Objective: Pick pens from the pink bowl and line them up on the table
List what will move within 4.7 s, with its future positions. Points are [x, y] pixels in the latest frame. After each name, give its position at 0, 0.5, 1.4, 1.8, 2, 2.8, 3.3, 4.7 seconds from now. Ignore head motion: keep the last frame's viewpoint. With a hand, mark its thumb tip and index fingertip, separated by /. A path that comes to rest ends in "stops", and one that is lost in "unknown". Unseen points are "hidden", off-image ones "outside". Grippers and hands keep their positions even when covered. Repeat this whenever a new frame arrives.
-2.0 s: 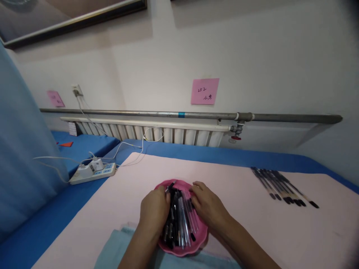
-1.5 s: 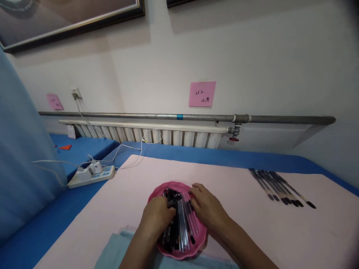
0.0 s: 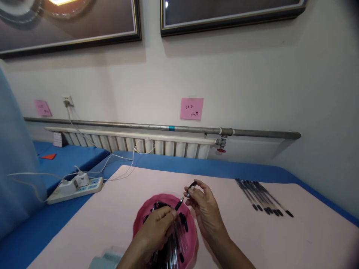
black gel pen: [177, 207] [176, 208] [165, 196] [226, 195] [237, 197] [244, 194] [245, 193] [240, 194]
black pen cap: [191, 187] [182, 196] [162, 184] [219, 182] [229, 187] [237, 185] [239, 183] hidden
left hand: [178, 206]/[176, 222] [181, 205]/[176, 217] [170, 198]/[171, 196] [170, 200]/[169, 194] [168, 202]/[167, 196] [168, 203]/[167, 197] [143, 193]/[141, 187] [151, 229]/[155, 232]
right hand: [189, 187]/[194, 181] [179, 196]/[182, 189] [170, 227]/[168, 221] [231, 209]/[228, 212] [247, 208]/[242, 212] [241, 200]/[242, 195] [249, 201]/[246, 206] [177, 220]/[173, 220]

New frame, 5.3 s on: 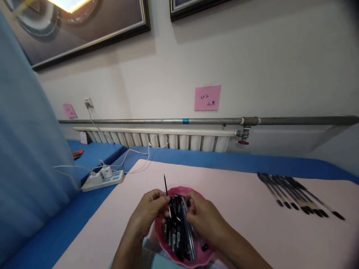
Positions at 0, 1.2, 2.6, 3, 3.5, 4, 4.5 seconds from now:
black gel pen: [167, 194] [183, 200] [167, 190] [172, 191] [192, 199] [193, 201] [191, 198]
black rubber pen grip: hidden hidden [200, 209] [200, 205] [201, 186] [200, 189] [195, 189]
left hand: [170, 195]/[167, 201] [179, 198]/[180, 194] [174, 192]/[175, 191] [178, 196]/[179, 197] [193, 199]/[197, 211] [195, 202]/[195, 213] [193, 195]/[192, 199]
right hand: [191, 215]/[182, 208] [185, 204]/[179, 204] [207, 212]/[199, 210] [205, 209]/[200, 210] [204, 183]/[203, 181] [199, 186]/[199, 187] [192, 190]/[194, 195]

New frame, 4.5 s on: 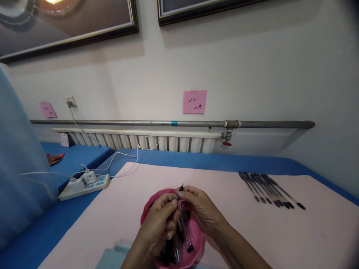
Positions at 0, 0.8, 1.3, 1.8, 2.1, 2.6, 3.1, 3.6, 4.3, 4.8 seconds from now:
black gel pen: [177, 200] [163, 194] [161, 196] [160, 197] [167, 200] [173, 203] [163, 193] [165, 193] [168, 196] [169, 197]
black rubber pen grip: [181, 190] [161, 180] [159, 182] [157, 182] [158, 186] [164, 189] [149, 186] [151, 188] [155, 188] [155, 188]
black pen end plug: [190, 248] [190, 248] hidden hidden hidden hidden [182, 201] [184, 200] [185, 205] [185, 208]
left hand: [179, 197]/[178, 200] [166, 191]/[166, 189] [164, 190]/[165, 192] [164, 190]/[162, 191] [170, 194]/[171, 194] [176, 197]/[175, 198] [165, 188]/[162, 189] [168, 189]/[166, 190] [172, 192]/[169, 193] [171, 192]/[169, 194]
right hand: [179, 192]/[181, 196] [195, 207]/[190, 210] [192, 242]/[186, 256] [187, 244]/[182, 257] [185, 200]/[178, 203] [185, 204]/[176, 205] [182, 200]/[184, 199] [184, 201]/[184, 202] [186, 203]/[178, 200] [185, 203]/[179, 197]

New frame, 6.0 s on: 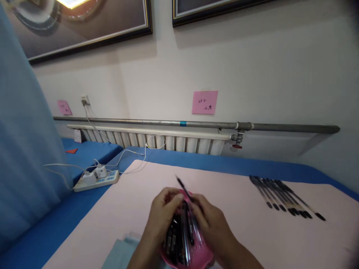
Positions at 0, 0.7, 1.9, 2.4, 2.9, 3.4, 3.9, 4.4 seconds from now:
black gel pen: [188, 196] [212, 190] [186, 198] [182, 202] [183, 202] [181, 204] stops
black rubber pen grip: [181, 183] [209, 176] [177, 191] [173, 195] [174, 194] [173, 193] [170, 194] [169, 192]
left hand: [186, 197]/[184, 198] [167, 206]/[171, 205] [164, 186]/[161, 186] [165, 186]/[163, 185] [167, 187]/[163, 186] [170, 187]/[167, 186] [168, 186]/[165, 189] [167, 183]/[168, 183]
right hand: [190, 207]/[184, 202] [211, 192]/[209, 195] [195, 207]/[188, 201] [190, 211]/[184, 209] [190, 211]/[184, 210] [188, 212]/[183, 213] [186, 214]/[181, 210] [186, 210]/[186, 220]

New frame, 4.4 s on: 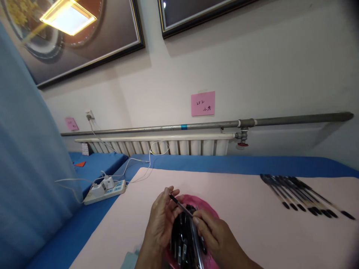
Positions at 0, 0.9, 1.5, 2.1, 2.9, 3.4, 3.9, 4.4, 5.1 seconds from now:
black gel pen: [185, 209] [185, 210] [186, 214] [220, 189] [214, 194] [214, 195] [194, 201] [189, 205] [186, 205]
black rubber pen grip: [174, 199] [174, 199] [176, 202] [213, 175] [207, 180] [206, 181] [183, 193] [179, 198] hidden
silver pen tip cone: [169, 194] [170, 194] [171, 197] [210, 170] [204, 175] [203, 176] [177, 189] [172, 195] hidden
black pen cap: hidden hidden hidden hidden hidden hidden [163, 192] [162, 191] [170, 194]
left hand: [171, 189]/[172, 190] [172, 190]/[172, 190] [172, 192]/[172, 193] [159, 192]/[160, 191] [169, 213]/[172, 212] [171, 219]/[174, 214] [163, 191]/[161, 192] [163, 191]/[161, 191] [174, 192]/[169, 196]
right hand: [193, 217]/[194, 227] [192, 215]/[196, 230] [192, 215]/[192, 225] [220, 193]/[221, 199] [216, 197]/[219, 202] [216, 197]/[218, 203] [203, 207]/[199, 208] [201, 212]/[196, 213] [199, 214]/[195, 221]

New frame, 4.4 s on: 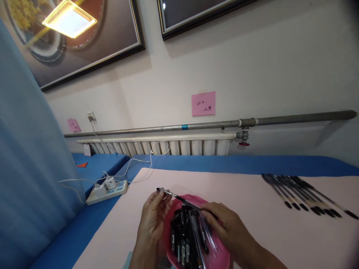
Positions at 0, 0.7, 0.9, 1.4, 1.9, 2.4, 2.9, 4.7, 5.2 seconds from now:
black gel pen: [191, 205] [187, 204] [187, 204] [229, 186] [265, 195] [261, 196] hidden [276, 192] [276, 192]
black pen cap: [164, 191] [172, 194] [172, 194] [217, 172] [251, 183] [250, 184] hidden hidden hidden
black pen cap: hidden hidden hidden hidden hidden hidden hidden [162, 192] [170, 194]
left hand: [164, 191]/[162, 191] [176, 192]/[171, 196] [176, 191]/[172, 197] [175, 196]/[174, 194] [177, 199]/[176, 197] [178, 200]/[177, 198] [180, 202]/[179, 200] [168, 188]/[171, 188] [172, 192]/[173, 191]
right hand: [202, 211]/[198, 213] [200, 214]/[197, 220] [200, 214]/[198, 224] [236, 194]/[235, 201] [275, 201]/[271, 202] [277, 208]/[270, 209] unknown

